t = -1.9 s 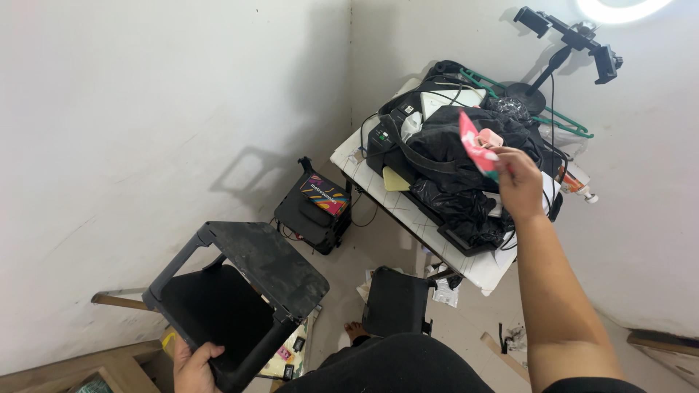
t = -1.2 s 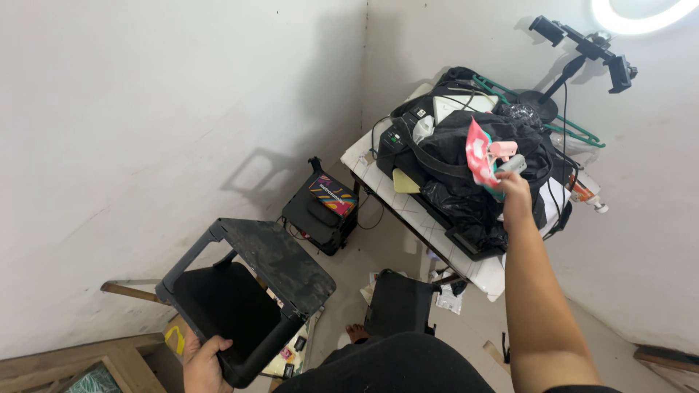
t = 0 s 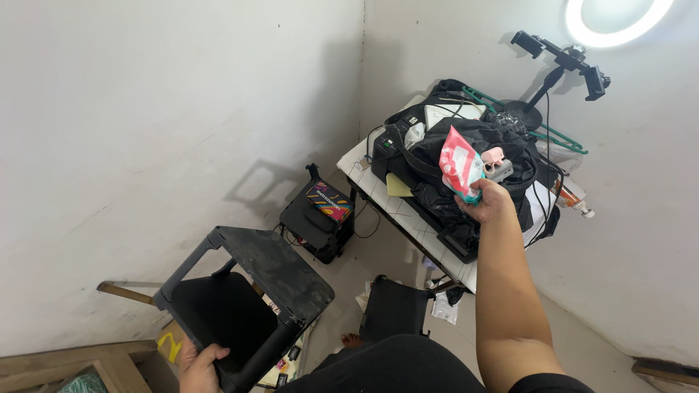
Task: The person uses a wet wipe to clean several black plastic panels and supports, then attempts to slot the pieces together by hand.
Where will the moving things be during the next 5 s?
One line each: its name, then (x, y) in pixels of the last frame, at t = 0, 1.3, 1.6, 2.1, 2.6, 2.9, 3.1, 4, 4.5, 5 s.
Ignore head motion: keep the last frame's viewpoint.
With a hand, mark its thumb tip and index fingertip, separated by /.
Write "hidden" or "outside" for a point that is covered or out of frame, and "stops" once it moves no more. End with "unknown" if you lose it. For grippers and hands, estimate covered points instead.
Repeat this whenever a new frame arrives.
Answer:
black plastic two-tier rack: (244, 305) (248, 301) (248, 305) (249, 307) (253, 306) (253, 308) (252, 306) (256, 305) (254, 301) (266, 301)
teal and pink wet wipes pack: (462, 165) (463, 168) (495, 159) (555, 150) (502, 179) (506, 176) (522, 177) (512, 163) stops
white wet wipe: hidden hidden hidden hidden hidden (523, 170) (534, 167) (588, 122) (524, 172) (311, 252)
left hand: (225, 351)/(212, 314) (230, 346)/(216, 315) (230, 350)/(213, 314) (232, 350)/(216, 319) (233, 349)/(221, 324) (233, 351)/(219, 323) (234, 349)/(220, 321) (233, 351)/(218, 317) (236, 350)/(215, 316) (237, 359)/(223, 306)
right hand: (474, 184)/(471, 176) (472, 180)/(474, 177) (490, 169)/(493, 162) (553, 169)/(564, 160) (513, 181)/(516, 173) (528, 168)/(530, 168) (540, 164)/(543, 163) (615, 124)/(610, 115) (535, 174)/(531, 156) (320, 293)/(318, 246)

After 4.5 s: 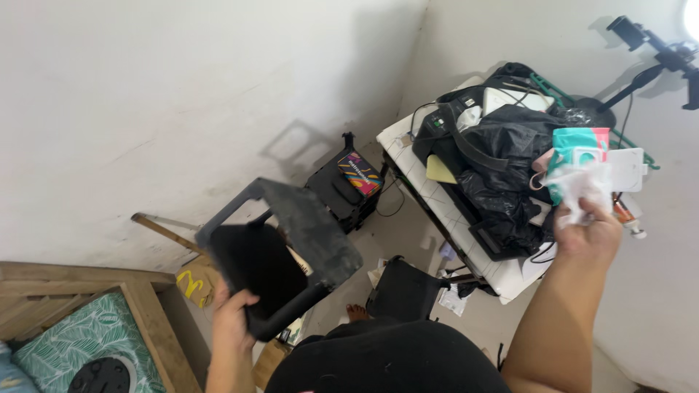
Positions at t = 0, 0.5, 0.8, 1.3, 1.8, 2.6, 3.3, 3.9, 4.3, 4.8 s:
black plastic two-tier rack: (278, 257) (293, 259) (270, 283) (241, 301) (273, 321) (336, 344) (333, 366) (305, 359) (299, 341) (293, 316)
white wet wipe: (582, 191) (350, 222) (270, 225) (212, 265) (377, 235) (437, 322) (338, 361) (466, 386) (366, 363) (422, 327)
left hand: (255, 298)/(241, 262) (256, 306)/(251, 254) (223, 332)/(226, 272) (193, 338)/(202, 287) (205, 354)/(222, 295) (337, 368)/(357, 292) (322, 334)/(349, 286) (273, 334)/(301, 277) (247, 303)/(278, 250) (235, 286)/(259, 237)
right hand: (594, 195)/(594, 175) (351, 264)/(357, 218) (270, 256)/(276, 203) (206, 309)/(215, 252) (372, 246)/(384, 224) (441, 334)/(433, 323) outside/(343, 359) (392, 364)/(463, 373) (299, 366)/(354, 352) (352, 330)/(413, 323)

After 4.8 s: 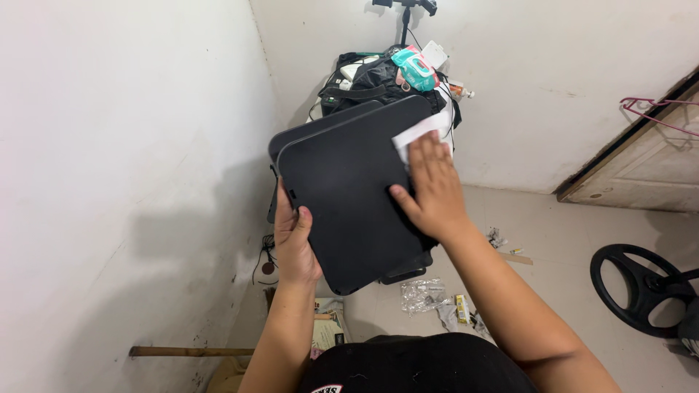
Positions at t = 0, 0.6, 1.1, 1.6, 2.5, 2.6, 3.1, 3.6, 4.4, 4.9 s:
black plastic two-tier rack: (355, 194) (333, 154) (342, 152) (324, 153) (336, 166) (341, 162) (342, 170) (403, 214) (405, 257) (402, 274)
white wet wipe: (422, 135) (440, 186) (372, 246) (394, 185) (364, 237) (378, 233) (420, 229) (487, 209) (501, 225) hidden
left hand: (305, 205)/(292, 172) (259, 199)/(251, 178) (264, 195)/(272, 172) (255, 192)/(255, 176) (276, 196)/(271, 188) (282, 189)/(269, 183) (279, 188)/(271, 179) (337, 207)/(333, 182) (379, 231)/(368, 235) (391, 254)/(376, 261)
right hand: (393, 190)/(416, 142) (423, 214)/(428, 191) (383, 264)/(368, 256) (408, 211)/(396, 189) (369, 226)/(385, 216) (390, 219)/(408, 209) (412, 213)/(402, 202) (496, 181)/(469, 200) (519, 218)/(505, 201) (424, 245)/(418, 229)

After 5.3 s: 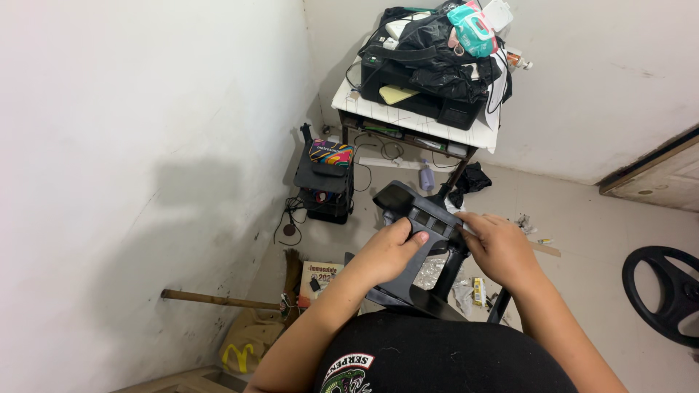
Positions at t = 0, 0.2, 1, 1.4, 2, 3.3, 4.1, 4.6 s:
black plastic two-tier rack: (431, 258) (433, 260) (428, 264) (438, 235) (396, 180) (393, 178) (335, 117) (460, 63)
white wet wipe: hidden hidden hidden (451, 198) (472, 179) (424, 198) (418, 80) (501, 142)
left hand: (426, 234)/(409, 240) (426, 234)/(411, 241) (417, 234)/(415, 236) (377, 201)/(409, 205) (397, 245)/(390, 200) (397, 282)/(365, 226) (306, 209)/(288, 154) (369, 55)/(370, 67)
right hand: (463, 233)/(458, 214) (466, 233)/(460, 214) (460, 243)/(447, 223) (461, 210)/(448, 198) (468, 179)/(481, 174) (470, 233)/(417, 177) (400, 93)/(396, 75) (486, 137)/(499, 131)

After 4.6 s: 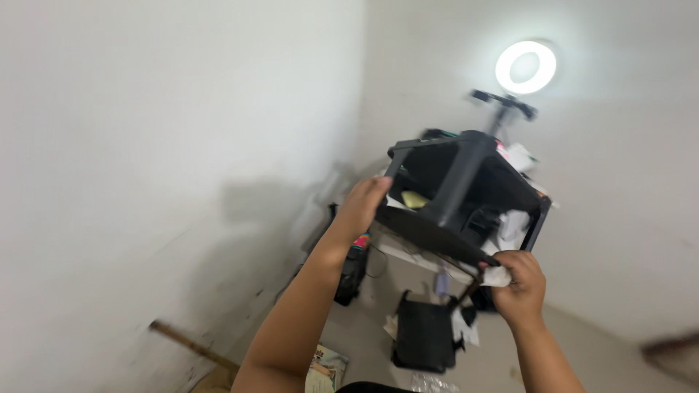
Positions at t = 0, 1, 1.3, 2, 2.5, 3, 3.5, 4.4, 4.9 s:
black plastic two-tier rack: (461, 201) (473, 222) (495, 221) (480, 222) (467, 219) (469, 245) (481, 251) (486, 243) (475, 238)
white wet wipe: (496, 275) (556, 297) (467, 289) (440, 278) (520, 231) (524, 192) (468, 197) (469, 313) (484, 251)
left hand: (384, 182)/(387, 187) (439, 253)/(449, 242) (449, 275)/(463, 261) (434, 282)/(451, 262) (425, 292)/(448, 264) (436, 313)/(457, 289) (440, 320)/(449, 305) (429, 301)/(448, 268) (425, 301)/(441, 272)
right hand: (483, 267)/(494, 264) (550, 298)/(560, 294) (476, 295)/(463, 264) (442, 321)/(441, 266) (494, 254)/(535, 220) (499, 207)/(541, 183) (459, 234)/(482, 182) (470, 319)/(466, 309) (501, 261)/(492, 254)

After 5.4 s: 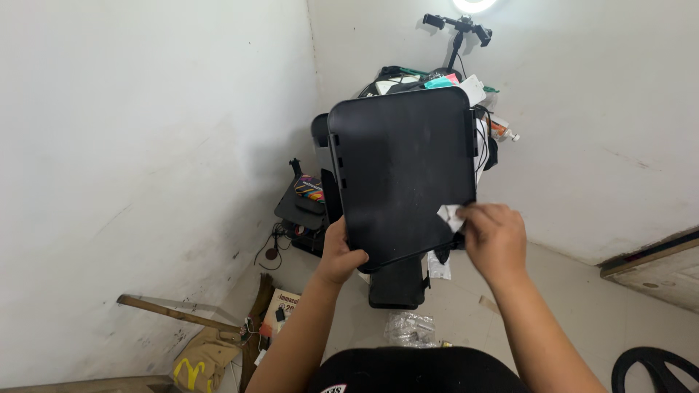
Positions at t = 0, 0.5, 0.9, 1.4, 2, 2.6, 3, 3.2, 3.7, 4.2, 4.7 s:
black plastic two-tier rack: (402, 178) (403, 168) (391, 177) (361, 181) (369, 214) (364, 207) (358, 243) (354, 255) (347, 263) (369, 237) (342, 263)
white wet wipe: (451, 216) (386, 249) (437, 241) (449, 223) (441, 204) (392, 243) (437, 238) (361, 236) (359, 223) (400, 208) (347, 255)
left hand: (361, 255)/(374, 216) (373, 236)/(382, 207) (352, 226)/(362, 199) (323, 249)/(334, 220) (317, 277)/(336, 243) (340, 223)/(335, 210) (335, 243)/(331, 242) (343, 235)/(344, 235) (352, 253)/(349, 214) (337, 270)/(332, 255) (350, 276)/(344, 272)
right hand: (469, 223)/(460, 217) (406, 255)/(400, 246) (462, 235)/(449, 230) (442, 229)/(450, 224) (439, 202)/(440, 188) (398, 258)/(388, 243) (432, 259)/(435, 239) (364, 264)/(359, 238) (361, 235)/(361, 225) (412, 222)/(398, 216) (359, 274)/(343, 255)

